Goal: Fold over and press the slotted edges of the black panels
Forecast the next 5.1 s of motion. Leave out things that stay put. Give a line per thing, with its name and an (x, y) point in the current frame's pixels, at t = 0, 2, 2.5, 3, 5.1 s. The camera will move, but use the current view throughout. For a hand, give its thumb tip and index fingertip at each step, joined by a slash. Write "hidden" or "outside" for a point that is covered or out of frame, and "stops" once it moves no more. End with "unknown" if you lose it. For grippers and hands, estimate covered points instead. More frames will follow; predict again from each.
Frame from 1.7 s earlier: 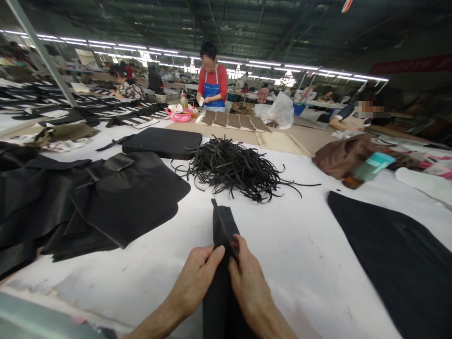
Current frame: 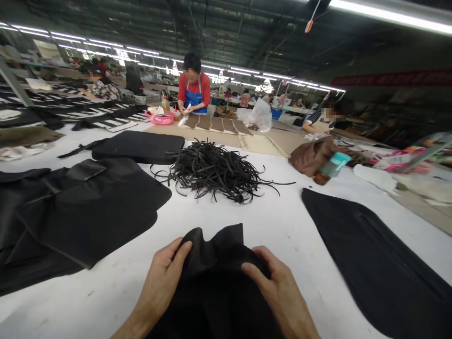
black slotted panel: (215, 299) (214, 328) (217, 330) (209, 316) (214, 300)
left hand: (193, 242)/(198, 246) outside outside/(155, 331) (163, 279)/(172, 275) (163, 253)/(166, 253)

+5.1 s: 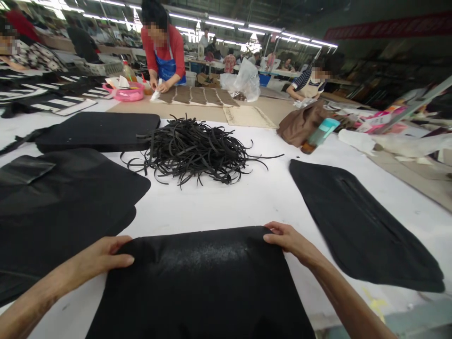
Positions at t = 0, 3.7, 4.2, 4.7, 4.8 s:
black slotted panel: (201, 292) (198, 278) (200, 275) (211, 278) (214, 281)
left hand: (137, 258)/(144, 254) (142, 236)/(154, 240) (135, 227)/(152, 245) (140, 241)/(148, 225) (134, 243)/(144, 227)

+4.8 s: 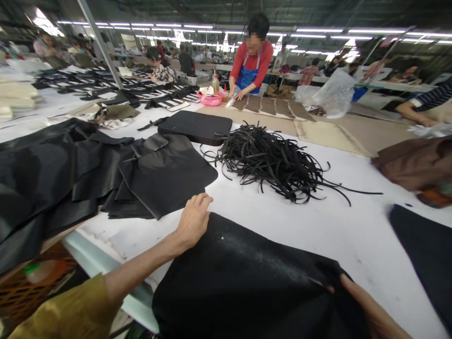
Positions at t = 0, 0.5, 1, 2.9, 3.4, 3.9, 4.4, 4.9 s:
black slotted panel: (254, 292) (255, 302) (264, 305) (265, 288) stops
thin black strip: hidden hidden hidden hidden hidden (322, 212) (288, 258) (274, 266)
left hand: (208, 216)/(216, 207) (198, 253)/(223, 237) (205, 238)/(225, 231) unknown
right hand: (339, 275)/(315, 269) (335, 280)/(317, 273) (357, 286)/(348, 270) (355, 254)/(350, 253) (299, 194)/(297, 195) (336, 215)/(343, 225) (305, 260)/(308, 273) (335, 292)/(325, 292)

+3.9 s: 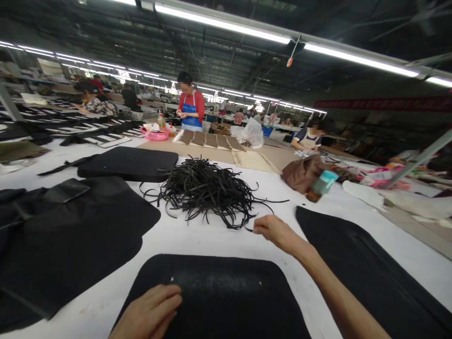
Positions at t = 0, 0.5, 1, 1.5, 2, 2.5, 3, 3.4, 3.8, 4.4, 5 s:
thin black strip: (249, 230) (221, 292) (217, 308) (226, 311) (222, 310) (218, 290) (216, 287) (218, 288) stops
left hand: (172, 313)/(184, 300) (211, 297)/(208, 315) (171, 309)/(169, 324) outside/(221, 302) (179, 308)/(178, 326) (177, 287)/(169, 299) (175, 282)/(164, 297) (169, 284)/(165, 292) (168, 283)/(166, 291) (167, 282)/(166, 290) (167, 287)/(177, 284)
right hand: (257, 230)/(262, 237) (234, 287)/(239, 300) (270, 307)/(265, 312) (257, 327)/outside (269, 304)/(265, 312) (269, 287)/(268, 294) (265, 286)/(267, 294) stops

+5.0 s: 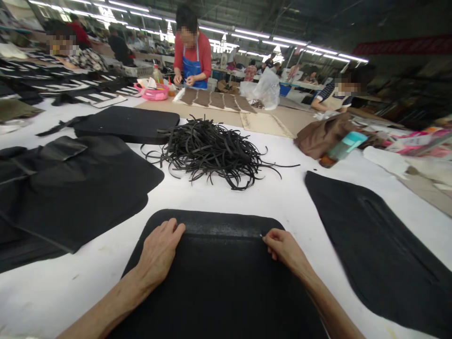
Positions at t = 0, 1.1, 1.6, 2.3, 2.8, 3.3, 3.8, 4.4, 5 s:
thin black strip: (221, 237) (218, 237) (217, 237) (215, 253) (217, 252) hidden hidden (225, 249) (225, 249)
thin black strip: hidden hidden hidden hidden hidden hidden (191, 178) (199, 219) (225, 239)
left hand: (171, 236)/(181, 234) (174, 255)/(201, 237) (176, 253)/(202, 236) (156, 268)/(176, 244) (195, 284)/(215, 253) (167, 262)/(183, 257) (178, 199)/(186, 197) (167, 218)/(165, 232) (178, 231)/(175, 235)
right hand: (264, 239)/(267, 244) (265, 239)/(268, 240) (269, 250)/(255, 239) (268, 268)/(254, 252) (232, 270)/(219, 254) (237, 245)/(234, 250) (199, 181)/(197, 183) (231, 215)/(228, 221) (264, 241)/(271, 249)

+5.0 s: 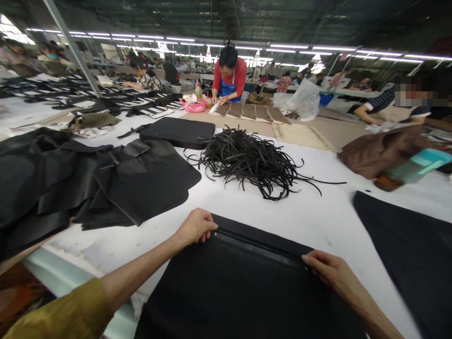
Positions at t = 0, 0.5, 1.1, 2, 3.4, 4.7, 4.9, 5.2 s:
thin black strip: (259, 244) (259, 242) (257, 244) (264, 245) (263, 245) (248, 238) stops
left hand: (215, 226)/(213, 229) (211, 230)/(213, 230) (211, 228)/(212, 230) (209, 241)/(232, 233) (209, 241)/(230, 233) (205, 243)/(222, 226) (207, 230)/(221, 220) (225, 255)/(244, 236)
right hand: (303, 256)/(310, 268) (303, 256)/(307, 266) (303, 255)/(309, 265) (307, 259)/(309, 266) (312, 266)/(320, 269) (289, 265)/(274, 254) (284, 257)/(271, 250) (261, 251)/(251, 241)

